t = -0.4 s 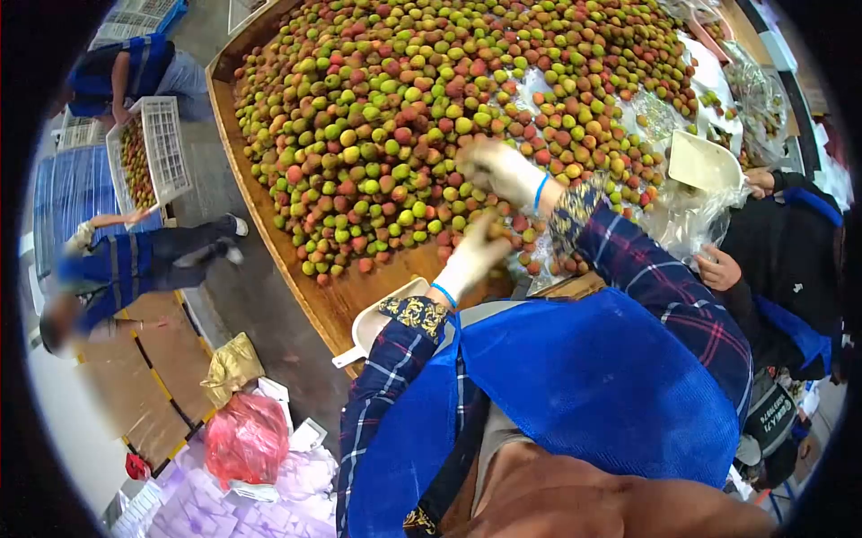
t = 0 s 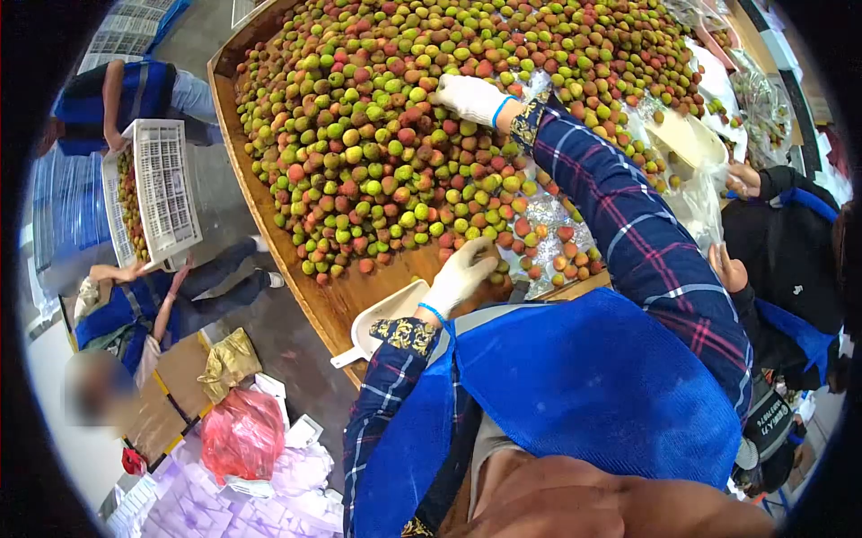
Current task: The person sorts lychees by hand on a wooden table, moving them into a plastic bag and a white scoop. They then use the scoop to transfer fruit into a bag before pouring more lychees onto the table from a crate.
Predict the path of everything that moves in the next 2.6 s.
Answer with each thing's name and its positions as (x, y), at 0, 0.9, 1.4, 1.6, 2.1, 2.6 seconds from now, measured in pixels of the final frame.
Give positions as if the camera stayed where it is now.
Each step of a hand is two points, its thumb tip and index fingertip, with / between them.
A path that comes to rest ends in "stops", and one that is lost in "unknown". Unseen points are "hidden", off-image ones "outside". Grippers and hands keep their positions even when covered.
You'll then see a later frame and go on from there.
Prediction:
left hand: (494, 260)/(490, 241) (475, 247)/(472, 235) (485, 267)/(470, 236) (489, 273)/(475, 247) (448, 244)/(431, 228) (467, 245)/(462, 238)
right hand: (449, 101)/(435, 100) (476, 236)/(482, 242) (481, 215)/(478, 217) (431, 185)/(436, 184) (440, 202)/(445, 194) (480, 245)/(482, 250)

